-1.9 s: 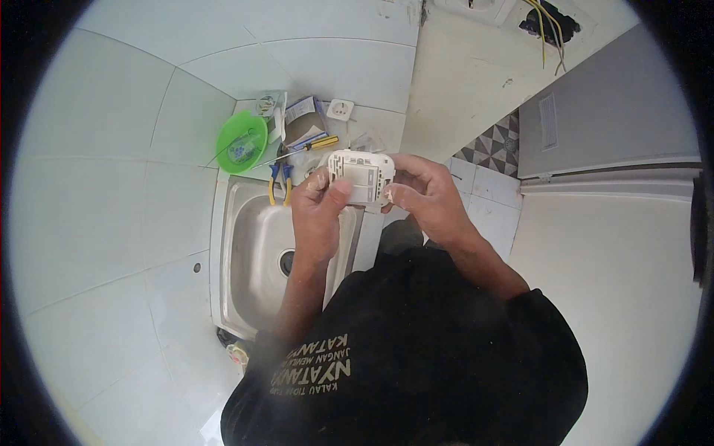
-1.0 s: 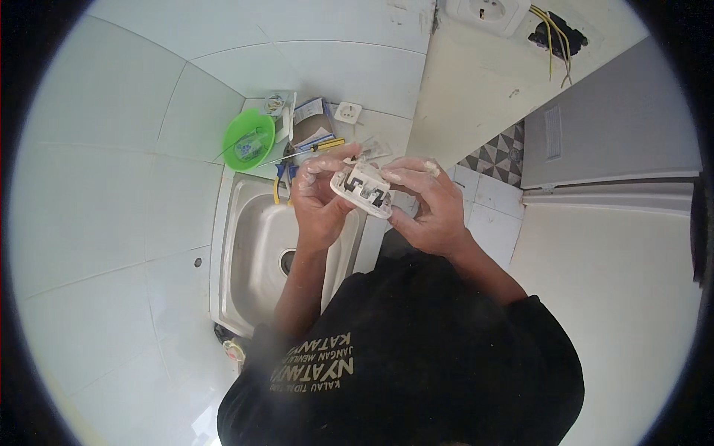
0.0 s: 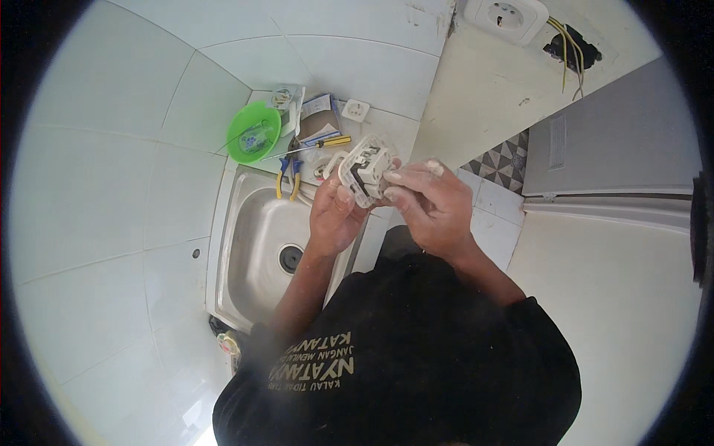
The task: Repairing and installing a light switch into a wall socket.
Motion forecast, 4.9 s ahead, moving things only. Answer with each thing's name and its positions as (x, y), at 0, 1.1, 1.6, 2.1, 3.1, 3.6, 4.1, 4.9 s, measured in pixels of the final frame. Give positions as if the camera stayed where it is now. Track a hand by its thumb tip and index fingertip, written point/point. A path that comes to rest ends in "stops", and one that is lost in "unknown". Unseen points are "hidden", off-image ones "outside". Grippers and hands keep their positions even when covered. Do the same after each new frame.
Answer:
white light switch module: (367, 172) (390, 208) (380, 222) (380, 227) (370, 207) (354, 210) (362, 197) (358, 197)
left hand: (342, 190)/(368, 152) (372, 203)/(367, 195) (362, 219)/(356, 210) (362, 223)/(356, 214) (377, 219)/(369, 192) (366, 211)/(360, 205) (367, 201)/(356, 197) (305, 185)/(316, 181)
right hand: (394, 194)/(395, 172) (386, 224)/(379, 180) (382, 247)/(374, 196) (380, 246)/(381, 196) (399, 196)/(398, 178) (392, 159)/(387, 151) (368, 146)/(359, 142) (358, 187)/(351, 185)

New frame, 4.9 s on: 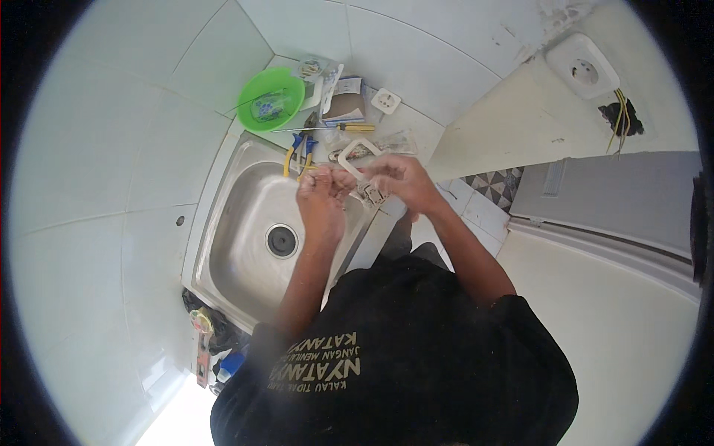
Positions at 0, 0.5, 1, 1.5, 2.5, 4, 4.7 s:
blue and yellow pliers: (302, 143) (297, 146) (303, 151) (283, 163) (418, 185) (395, 174) (396, 171)
short yellow wire: (338, 178) (289, 203) (286, 202) (274, 198) (358, 133) (384, 146) (385, 144)
left hand: (323, 167)/(335, 165) (278, 190)/(282, 181) (272, 183)/(275, 176) (269, 188)/(278, 187) (361, 130)/(353, 120) (367, 153)/(363, 150) (371, 151)/(367, 148)
right hand: (378, 181)/(370, 177) (291, 177)/(299, 162) (295, 145)/(305, 138) (288, 175)/(265, 140) (408, 211)/(403, 217) (388, 202)/(378, 202) (390, 190)/(387, 196)

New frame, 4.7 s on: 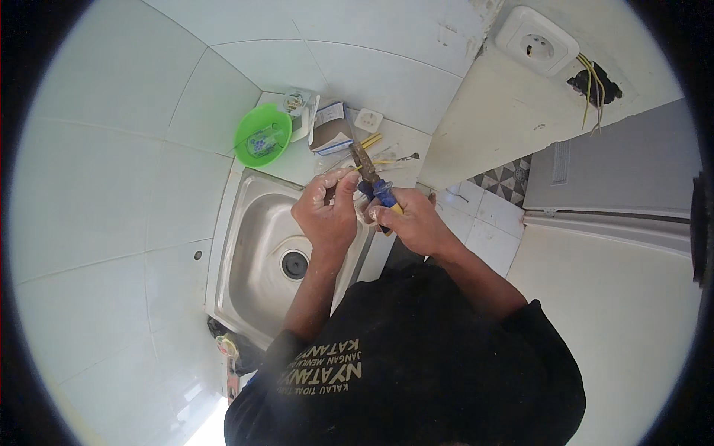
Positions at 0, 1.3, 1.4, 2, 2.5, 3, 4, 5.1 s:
blue and yellow pliers: (378, 190) (372, 189) (374, 191) (432, 170) (444, 174) (430, 181) (423, 209) (411, 213)
short yellow wire: (364, 166) (322, 156) (324, 157) hidden hidden (387, 160) (394, 185) (384, 197)
left hand: (351, 175)/(347, 173) (311, 161)/(308, 154) (314, 163)/(309, 155) (372, 147)/(369, 141) (393, 135)/(388, 134) (384, 164)/(385, 161) (389, 190)/(389, 185) (409, 233)/(374, 213)
right hand: (374, 209)/(375, 214) (373, 208)/(390, 208) (374, 211)/(384, 207) (426, 188)/(433, 194) (436, 193)/(436, 195) (425, 215)/(412, 207) (417, 235)/(416, 229) (407, 244)/(401, 234)

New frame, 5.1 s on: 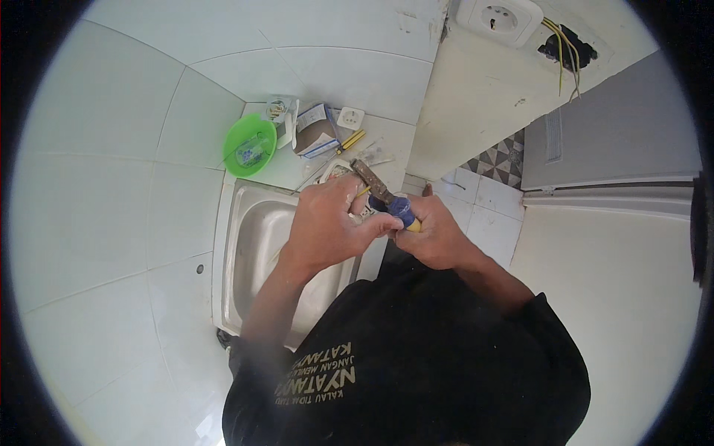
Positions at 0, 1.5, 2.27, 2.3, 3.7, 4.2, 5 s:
white light switch module: (366, 206) (366, 206) (366, 206) (366, 206) (353, 213) (356, 249) (351, 228)
blue and yellow pliers: (393, 204) (396, 161) (374, 135) (380, 143) stops
short yellow wire: (366, 192) (370, 182) (347, 193) (349, 193) (373, 211) (373, 247) (367, 230)
left hand: (396, 225)/(358, 209) (362, 177)/(356, 174) (337, 187)/(338, 185) (338, 187)/(340, 186) (370, 229)/(352, 185) (336, 254)/(357, 212) (351, 230)/(352, 195)
right hand: (397, 237)/(390, 227) (380, 181)/(384, 187) (376, 159)/(384, 148) (373, 164)/(380, 152) (382, 217)/(383, 214) (382, 258)/(384, 250) (373, 230)/(378, 229)

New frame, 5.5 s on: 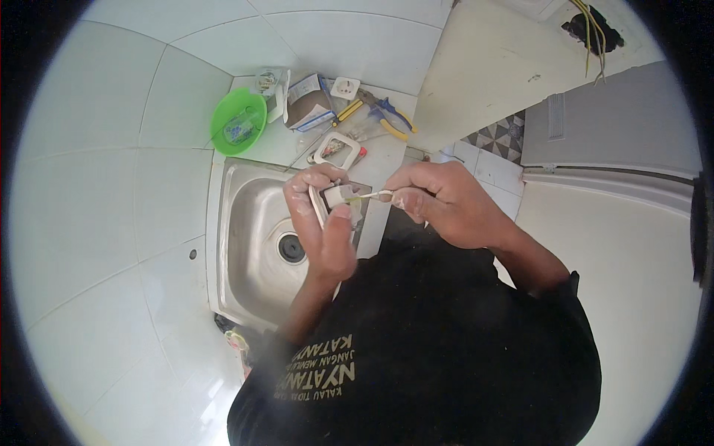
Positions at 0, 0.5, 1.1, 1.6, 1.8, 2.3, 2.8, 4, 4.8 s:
white light switch module: (338, 206) (357, 197) (354, 181) (342, 173) (346, 173) (354, 190) (354, 206) (357, 211) (354, 252)
blue and yellow pliers: (386, 114) (386, 114) (381, 107) (399, 135) (392, 164) (388, 172) (395, 161) (387, 194) (387, 195)
short yellow wire: (370, 195) (371, 164) (351, 147) (329, 149) (342, 138) (359, 159) (354, 167) (364, 186) (373, 207)
left hand: (345, 210)/(323, 173) (347, 177)/(360, 168) (337, 165)/(348, 161) (322, 157)/(330, 157) (334, 154)/(340, 156) (349, 173)/(350, 170) (345, 175)/(351, 181) (354, 185)/(358, 191) (353, 215)/(362, 222)
right hand: (397, 196)/(394, 200) (384, 166)/(386, 159) (384, 124)/(394, 103) (405, 157)/(401, 165) (411, 193)/(396, 187) (402, 204)/(394, 199) (395, 187)/(404, 199) (412, 227)/(394, 217) (401, 194)/(382, 186)

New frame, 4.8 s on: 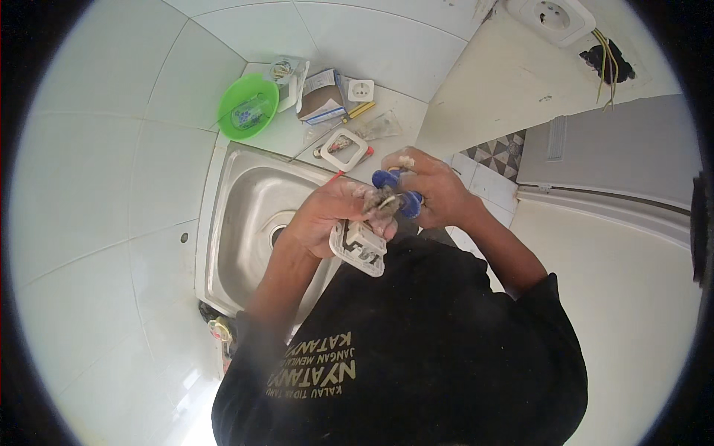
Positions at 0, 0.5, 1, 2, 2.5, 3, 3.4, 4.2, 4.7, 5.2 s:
white light switch module: (359, 246) (353, 231) (348, 217) (364, 198) (368, 206) (373, 244) (370, 244) (376, 245) (380, 265) (375, 259)
blue and yellow pliers: (394, 195) (390, 211) (432, 146) (388, 115) stops
short yellow wire: (384, 203) hidden hidden hidden (373, 196) (377, 230) (375, 228) hidden hidden hidden
left hand: (363, 209)/(371, 217) (353, 198)/(354, 199) (355, 196)/(351, 205) (389, 213)/(364, 158) (388, 225)/(363, 170) (387, 284)/(376, 166) (382, 280)/(371, 168) (393, 283)/(380, 183) (387, 292)/(397, 256) (365, 296)/(390, 266)
right hand: (406, 195)/(389, 186) (406, 249)/(383, 244) (425, 186)/(418, 166) (389, 194)/(381, 184) (390, 192)/(377, 192) (403, 241)/(397, 243) (395, 234)/(401, 235) (403, 240)/(405, 239) (408, 262)/(409, 260) (402, 261)/(395, 260)

